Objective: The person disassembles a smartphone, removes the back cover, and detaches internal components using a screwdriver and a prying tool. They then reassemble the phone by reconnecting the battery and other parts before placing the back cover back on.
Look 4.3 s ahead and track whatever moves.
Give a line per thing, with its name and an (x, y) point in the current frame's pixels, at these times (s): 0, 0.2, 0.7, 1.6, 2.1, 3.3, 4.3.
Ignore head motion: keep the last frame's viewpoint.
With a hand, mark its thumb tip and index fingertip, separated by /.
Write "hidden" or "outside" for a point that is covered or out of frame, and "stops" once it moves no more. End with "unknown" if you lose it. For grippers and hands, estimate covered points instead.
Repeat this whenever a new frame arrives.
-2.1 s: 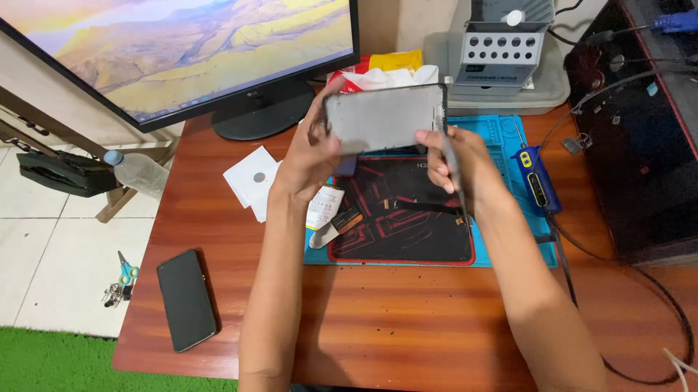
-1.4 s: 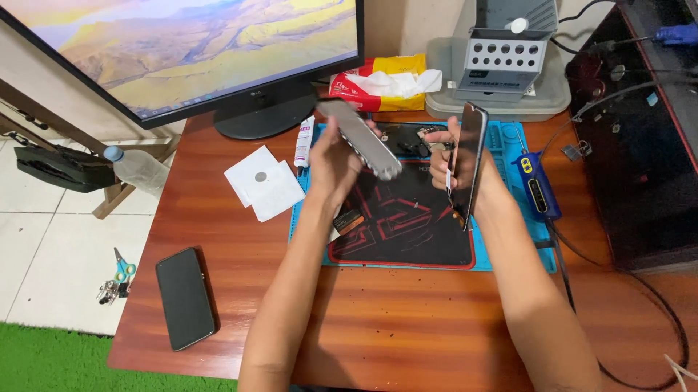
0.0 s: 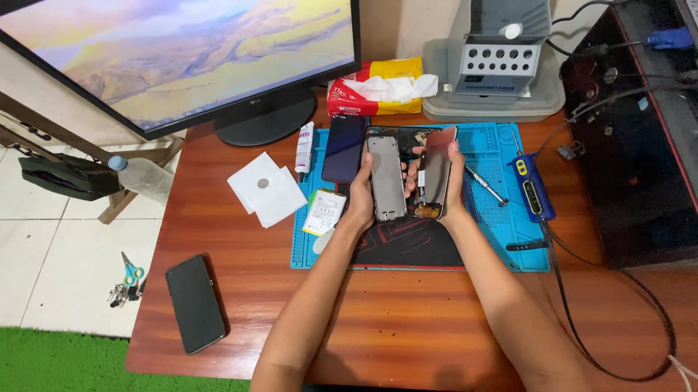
silver phone midframe: (386, 176) (386, 177) (393, 159) (389, 156) (391, 155) (392, 157) (401, 166)
black phone screen panel: (436, 171) (435, 171) (430, 158) (441, 186) (442, 186) (438, 191) (429, 170)
left hand: (371, 154)/(399, 155) (373, 153)/(404, 159) (373, 133)/(379, 125) (370, 138)/(365, 121) (372, 139)/(369, 116) (374, 140)/(370, 116) (394, 162)/(401, 136)
right hand: (457, 144)/(414, 148) (455, 143)/(412, 149) (434, 125)/(419, 132) (412, 185)/(440, 154) (417, 182)/(444, 157) (407, 189)/(437, 161) (428, 165)/(444, 138)

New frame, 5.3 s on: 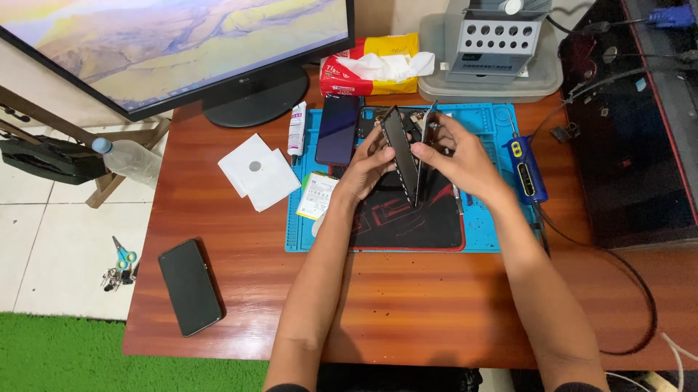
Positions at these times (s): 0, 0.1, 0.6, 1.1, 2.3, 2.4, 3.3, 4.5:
silver phone midframe: (400, 155) (400, 155) (401, 156) (400, 161) (385, 160) (383, 161) (364, 146) (397, 129)
black phone screen panel: (424, 150) (424, 151) (415, 152) (408, 153) (394, 151) (391, 152) (371, 138) hidden
left hand: (396, 150)/(396, 118) (396, 150)/(396, 120) (398, 154)/(397, 122) (402, 160)/(403, 123) (382, 143)/(398, 120) (378, 142)/(397, 124) (343, 121)/(364, 103) (374, 135)/(357, 116)
right hand: (412, 148)/(434, 115) (412, 147)/(434, 114) (406, 155)/(429, 119) (392, 165)/(414, 127) (379, 170)/(390, 128) (387, 166)/(391, 128) (389, 178)/(368, 165) (436, 133)/(434, 112)

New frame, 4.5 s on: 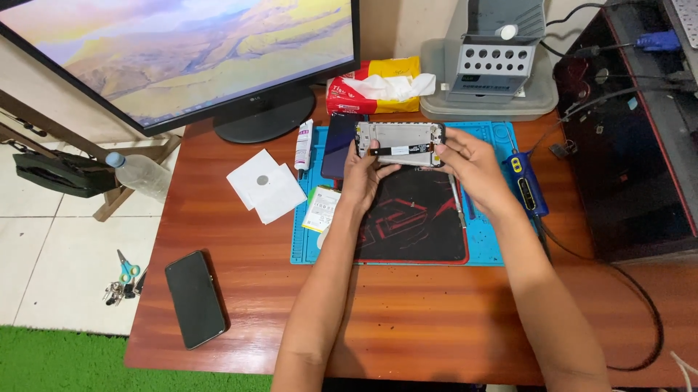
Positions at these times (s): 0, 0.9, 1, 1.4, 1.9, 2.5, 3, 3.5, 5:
silver phone midframe: (400, 144) (393, 151) (392, 153) (397, 174) (399, 186) (409, 191) (409, 190) (405, 196) (405, 196)
phone motherboard: (427, 138) (427, 138) (427, 138) (427, 138) (427, 138) (426, 141) (427, 135) (393, 155) (378, 189)
left hand: (378, 151)/(361, 133) (379, 148)/(378, 145) (370, 138)/(376, 139) (381, 170)/(368, 150) (380, 182)/(375, 168) (384, 188)/(381, 175) (384, 184)/(378, 171) (382, 143)/(380, 135) (373, 175)/(373, 170)
right hand: (438, 148)/(436, 129) (434, 150)/(432, 136) (432, 151)/(429, 139) (431, 166)/(430, 157) (434, 177)/(433, 165) (438, 149)/(444, 145) (432, 145)/(443, 139) (402, 148)/(403, 140) (388, 172)/(384, 168)

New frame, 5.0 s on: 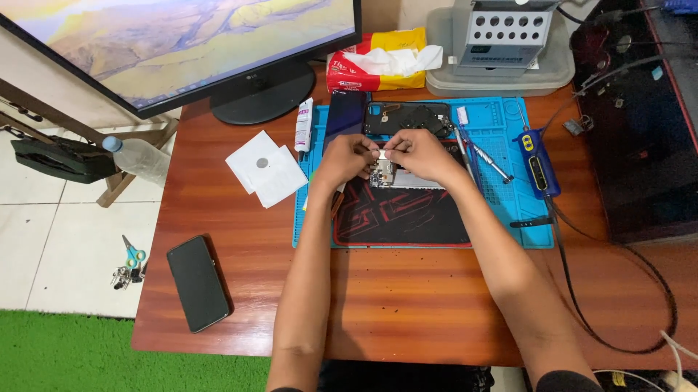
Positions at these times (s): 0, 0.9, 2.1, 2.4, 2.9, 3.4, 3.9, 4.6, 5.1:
left hand: (376, 155)/(377, 151) (374, 174)/(375, 152) (386, 178)/(382, 156) (384, 167)/(382, 156) stops
right hand: (392, 153)/(389, 149) (388, 158)/(385, 151) (386, 158)/(385, 151) (396, 154)/(391, 150) (396, 165)/(391, 161) (402, 176)/(396, 164) (397, 175)/(392, 173) (400, 174)/(393, 176) (449, 130)/(450, 122)

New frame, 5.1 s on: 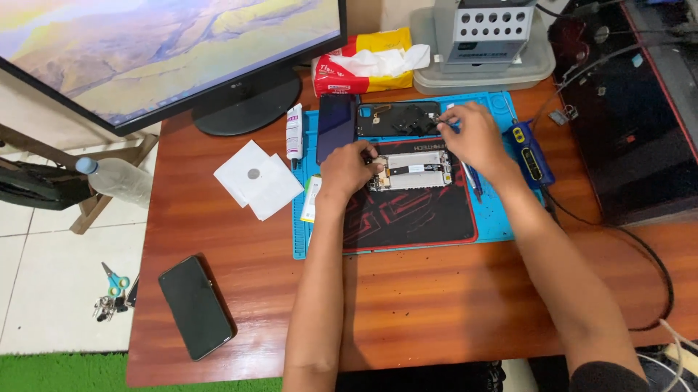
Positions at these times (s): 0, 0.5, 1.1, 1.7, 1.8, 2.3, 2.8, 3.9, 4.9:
silver phone midframe: (412, 171) (413, 170) (429, 165) (434, 166) (432, 166) (426, 165) (430, 170) (429, 166) (425, 167)
small charging circuit board: (435, 119) (448, 110) (459, 148) (458, 158) (457, 157) (447, 156) (441, 154) (447, 147) (450, 159)
left hand: (380, 169)/(377, 158) (379, 167)/(376, 157) (437, 168)/(437, 157) (447, 166)/(441, 164) (446, 168)/(443, 162) (445, 160)/(443, 148) (431, 150)/(436, 147) (440, 161)/(443, 153) (441, 163)/(442, 157)
right hand: (442, 128)/(442, 120) (454, 118)/(455, 111) (466, 143)/(459, 140) (464, 148)/(456, 146) (462, 147)/(453, 144) (453, 159)/(450, 152) (446, 155)/(440, 148) (445, 149)/(445, 145) (479, 157)/(476, 156)

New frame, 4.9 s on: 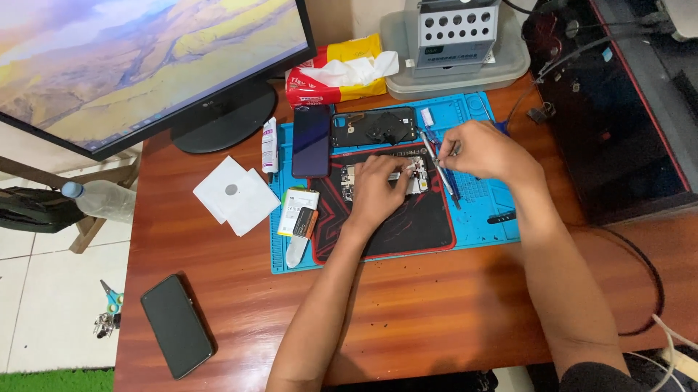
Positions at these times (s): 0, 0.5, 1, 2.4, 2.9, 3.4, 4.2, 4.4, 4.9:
left hand: (410, 172)/(410, 166) (409, 173)/(411, 168) (408, 174)/(411, 170) (419, 181)/(416, 171) (420, 185)/(417, 179) stops
right hand: (447, 165)/(445, 163) (428, 180)/(431, 177) (427, 178)/(431, 175) (430, 171)/(429, 159) (432, 164)/(428, 156) (427, 165)/(424, 158) (425, 166)/(423, 162) (425, 165)/(421, 160) (425, 159)/(421, 155)

